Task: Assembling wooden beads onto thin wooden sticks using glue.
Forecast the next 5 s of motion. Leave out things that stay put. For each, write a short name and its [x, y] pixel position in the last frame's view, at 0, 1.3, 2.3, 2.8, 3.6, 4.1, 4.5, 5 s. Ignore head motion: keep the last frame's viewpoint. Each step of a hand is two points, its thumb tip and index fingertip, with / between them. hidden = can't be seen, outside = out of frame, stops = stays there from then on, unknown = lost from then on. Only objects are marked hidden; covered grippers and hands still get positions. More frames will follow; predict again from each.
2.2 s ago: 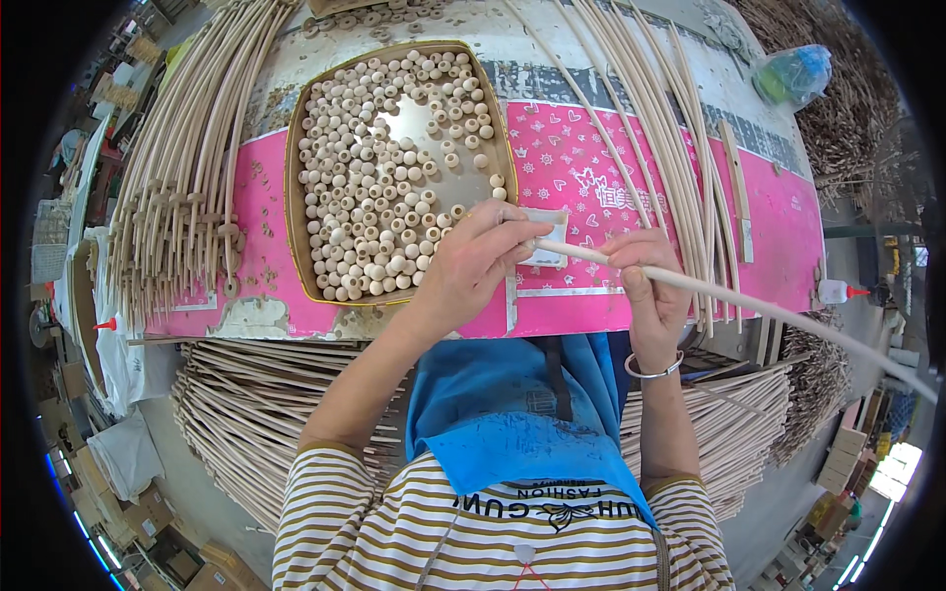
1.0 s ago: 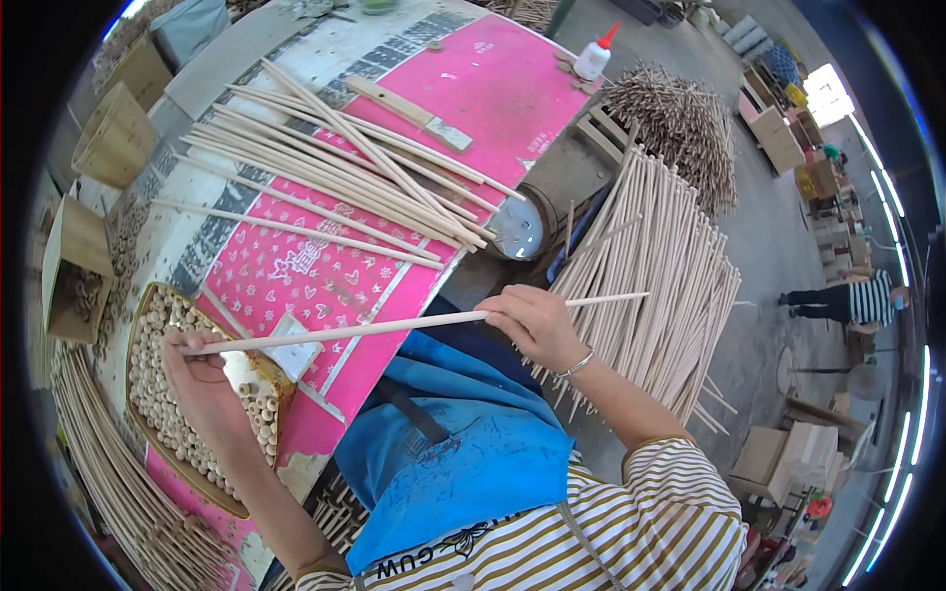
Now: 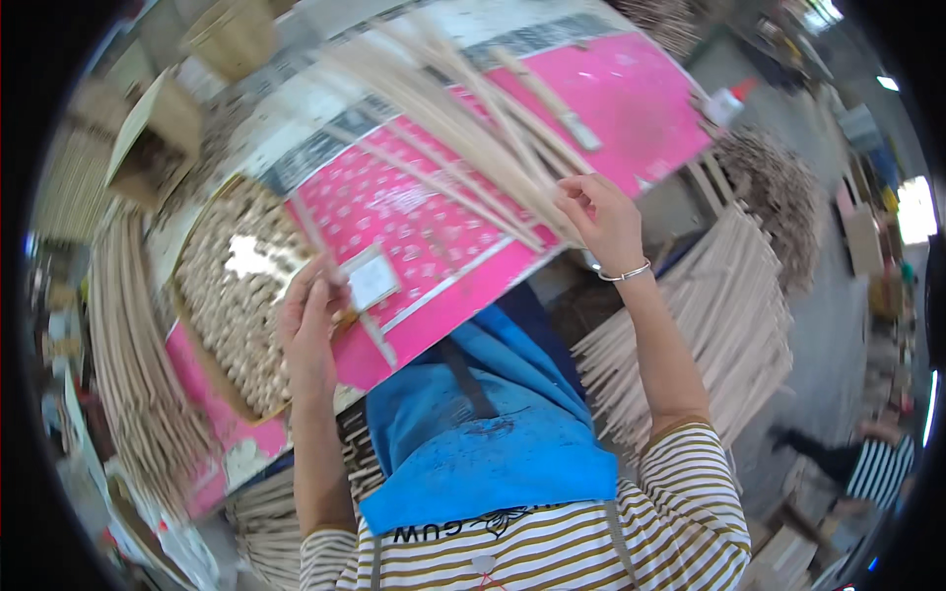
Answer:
thin wooden stick: hidden [421, 102] [456, 169] [487, 204] [419, 269] [431, 275] [750, 225] [739, 234]
round wooden bead: hidden [305, 287] [352, 270] [352, 283] [275, 278] hidden hidden hidden
left hand: [320, 279]/[325, 254] [302, 288]/[310, 270] [339, 277]/[352, 259] [341, 284]/[355, 268] [280, 280]/[275, 256] [278, 249]/[295, 234] [283, 248]/[291, 230] [291, 252]/[284, 245]
right hand: [577, 204]/[584, 189] [374, 247]/[380, 244] [385, 224]/[377, 227] [385, 262]/[383, 259] [557, 271]/[551, 244] [573, 300]/[568, 286] [729, 297]/[727, 283] [727, 275]/[732, 264]

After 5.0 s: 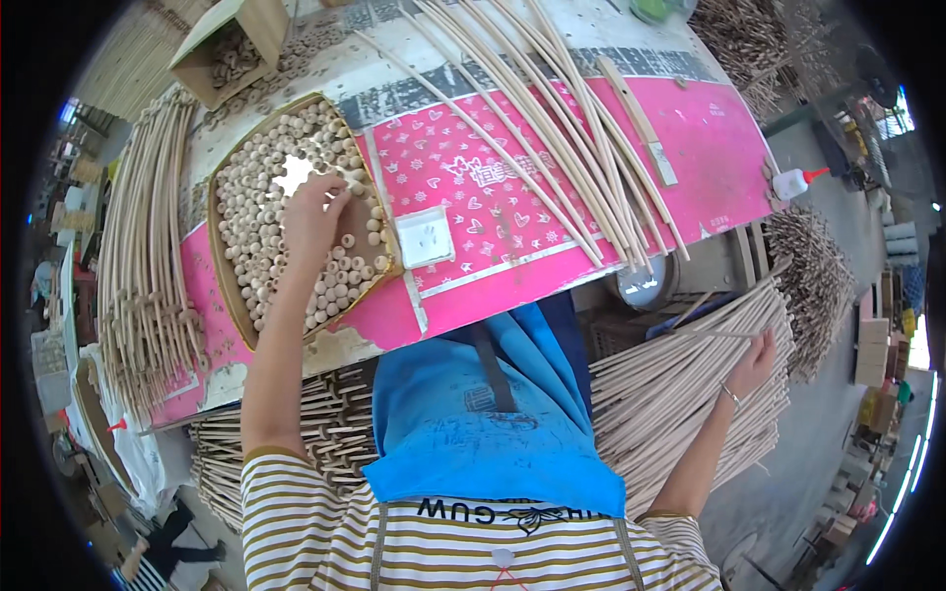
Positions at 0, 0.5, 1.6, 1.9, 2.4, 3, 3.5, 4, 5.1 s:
thin wooden stick: hidden hidden [598, 126] [576, 117] [576, 102] [588, 165] [589, 209] [589, 240] [572, 290]
round wooden bead: hidden hidden [340, 235] [348, 233] [361, 231] [418, 227] [413, 230] [406, 243] hidden
left hand: [342, 196]/[336, 186] [376, 221]/[381, 208] [337, 236]/[340, 225] [342, 234]/[348, 222] [353, 234]/[361, 218] [408, 231]/[417, 218] [404, 233]/[414, 221] [404, 237]/[414, 224] [350, 146]/[374, 135]
right hand: [751, 338]/[757, 329] [647, 177]/[655, 163] [489, 176]/[490, 170] [447, 210]/[451, 203] [482, 181]/[484, 182] [508, 180]/[500, 183] [499, 217]/[496, 212] [494, 245]/[496, 238] [633, 343]/[635, 331]

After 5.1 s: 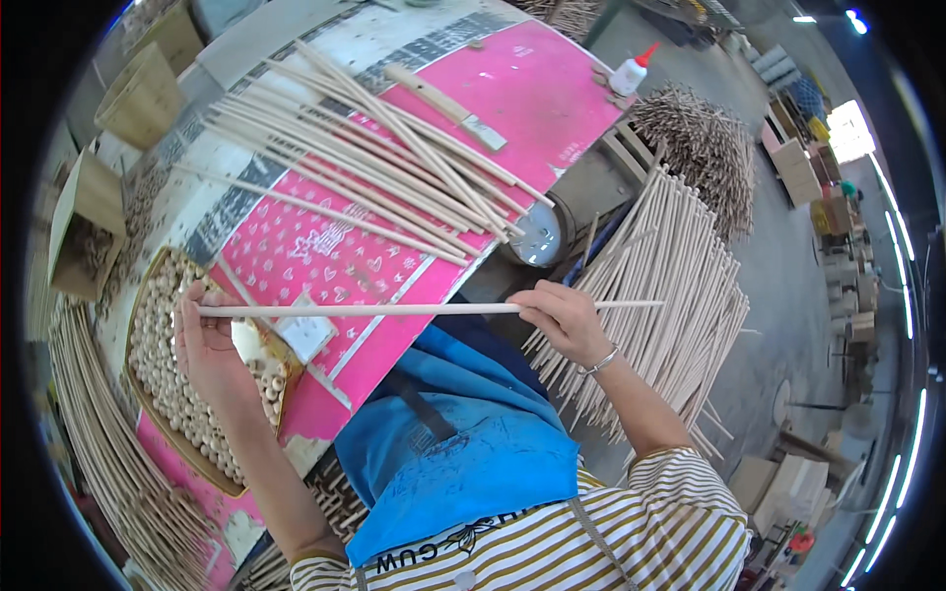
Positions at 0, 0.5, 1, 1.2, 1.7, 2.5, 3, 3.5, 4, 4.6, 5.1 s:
thin wooden stick: [429, 309] [707, 225] hidden hidden hidden hidden hidden hidden hidden hidden hidden
thin wooden stick: hidden hidden hidden hidden [326, 151] [326, 153] [331, 209] [358, 224] [366, 244] [354, 311] [378, 326]
round wooden bead: hidden hidden hidden hidden hidden [261, 351] [281, 328] [285, 336] [285, 348] [234, 330] hidden
left hand: [185, 303]/[199, 280] [269, 297]/[285, 269] [237, 353]/[232, 327] [202, 369]/[198, 351] [219, 347]/[211, 344] [261, 358]/[257, 340] [276, 338]/[278, 318] [280, 345]/[283, 324] [283, 351]/[279, 327] [245, 328]/[228, 300] [207, 328]/[224, 298]
right hand: [525, 314]/[519, 302] [685, 301]/[687, 295] [444, 198]/[445, 180] [460, 177]/[462, 165] [301, 269]/[303, 264] [303, 264]/[304, 261] [296, 265]/[293, 265] [309, 279]/[307, 278] [313, 313]/[313, 306] [440, 302]/[431, 274] [510, 319]/[500, 309]

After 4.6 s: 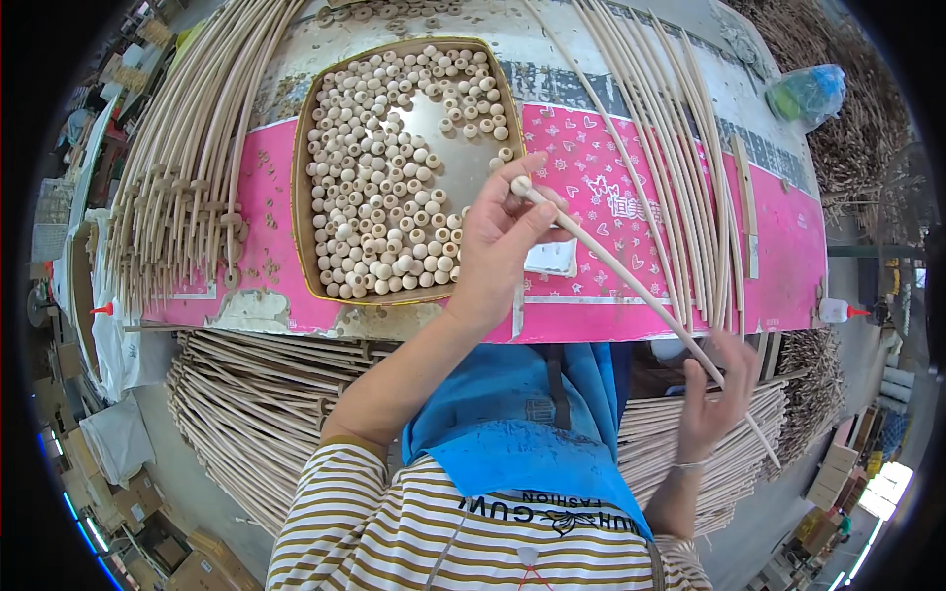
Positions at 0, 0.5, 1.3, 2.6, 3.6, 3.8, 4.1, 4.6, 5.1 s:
thin wooden stick: [650, 301] [621, 316] hidden hidden hidden hidden hidden hidden hidden
thin wooden stick: hidden hidden hidden hidden [723, 170] [717, 156] [754, 201] [749, 245] [738, 277]
round wooden bead: hidden hidden hidden [469, 127] [465, 201] [467, 202] [497, 211] [556, 235] [556, 245]
left hand: [548, 204]/[541, 160] [504, 156]/[536, 154] [527, 196]/[546, 182] [468, 128]/[476, 117] [462, 204]/[469, 188] [463, 206]/[473, 189] [493, 216]/[501, 193] [552, 241]/[559, 221] [551, 246]/[564, 232]
right hand: [686, 353]/[705, 333] [666, 392]/[669, 380] [732, 475]/[740, 477] [685, 261]/[690, 261] [596, 220]/[602, 220] [597, 224]/[601, 224] [649, 217]/[641, 215] [693, 235]/[671, 228] [677, 260]/[659, 250]

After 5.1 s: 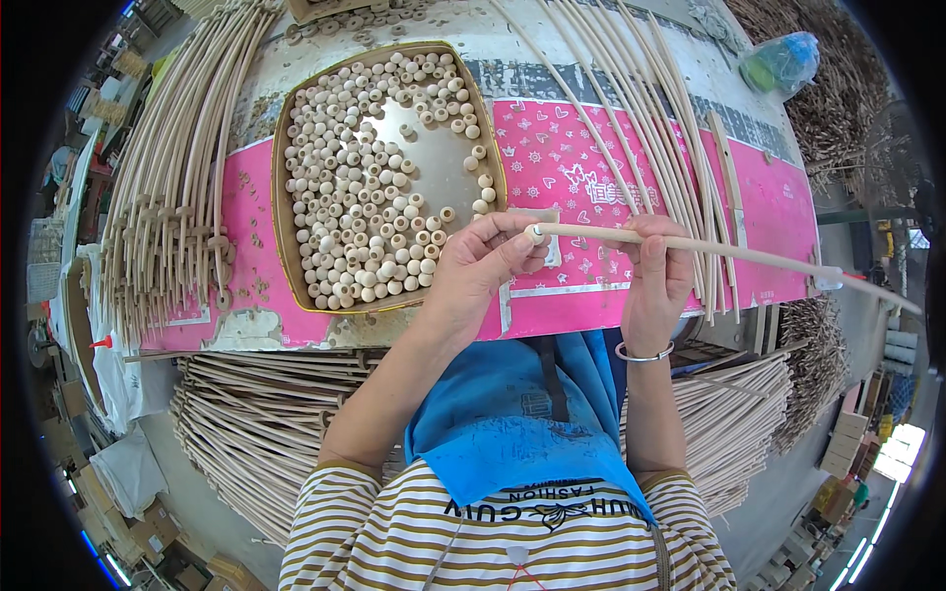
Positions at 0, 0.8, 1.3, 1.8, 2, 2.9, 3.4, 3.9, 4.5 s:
thin wooden stick: [724, 250] [712, 294] [673, 314] [641, 345] [761, 398] hidden hidden hidden hidden
round wooden bead: [535, 233] [540, 220] [473, 156] hidden hidden hidden hidden hidden hidden
thin wooden stick: hidden hidden hidden hidden hidden hidden [773, 124] [722, 161] [699, 138]
round wooden bead: hidden hidden hidden hidden hidden hidden hidden [445, 141] [481, 208]
left hand: [529, 235]/[542, 220] [556, 227]/[558, 198] [453, 157]/[449, 120] [473, 78]/[486, 64] [619, 166]/[616, 124] [498, 182]/[509, 164] [400, 149]/[394, 129] [442, 150]/[447, 133] [483, 215]/[485, 193]
right hand: [659, 237]/[640, 229] [652, 264]/[635, 248] [710, 364]/[732, 349] [656, 386]/[657, 373] [726, 419]/[725, 405] [718, 278]/[720, 274] [719, 235]/[711, 231] [572, 210]/[576, 207] [586, 210]/[585, 209]

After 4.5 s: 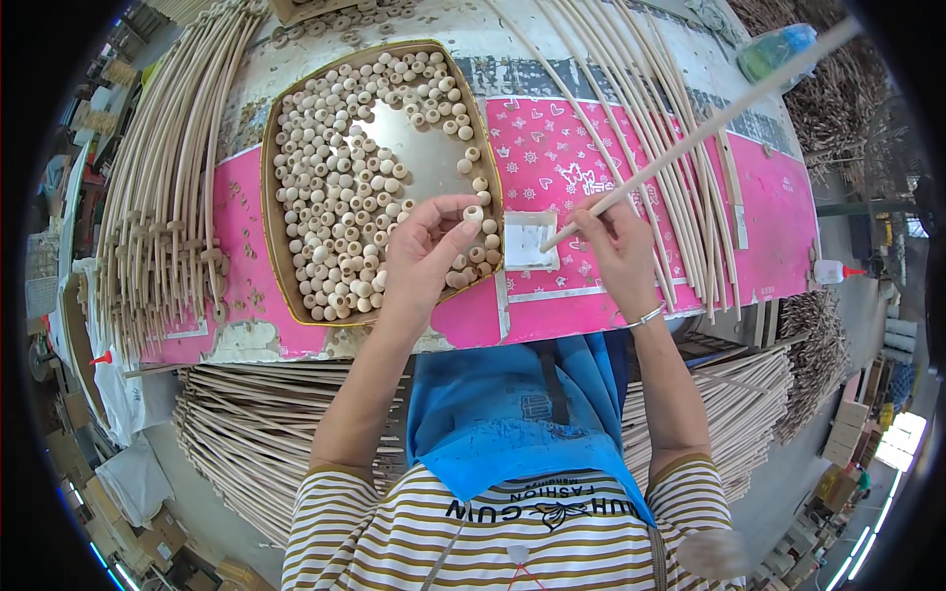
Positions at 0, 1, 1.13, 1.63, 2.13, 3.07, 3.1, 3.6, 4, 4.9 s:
thin wooden stick: [695, 137] [735, 182] [709, 144] [699, 146] [710, 198] [726, 260] [726, 264] [685, 297] [634, 324] [774, 407]
round wooden bead: [473, 216] [485, 221] [480, 227] [479, 227] [518, 236] [525, 251] [526, 249] [483, 207] hidden hidden
left hand: [475, 223]/[477, 200] [488, 231]/[492, 210] [477, 233]/[478, 212] [478, 233]/[481, 211] [515, 245]/[519, 223] [518, 255]/[519, 229] [518, 254]/[520, 228] [506, 211]/[506, 179] [397, 150]/[417, 128] [470, 201]/[484, 176]
right hand: [580, 214]/[578, 212] [624, 197]/[614, 198] [592, 198]/[589, 200] [586, 203]/[580, 206] [643, 202]/[622, 198] [635, 249]/[628, 243] [635, 251]/[628, 245] [628, 324]/[626, 317] [668, 372]/[680, 357] [752, 416]/[760, 413]

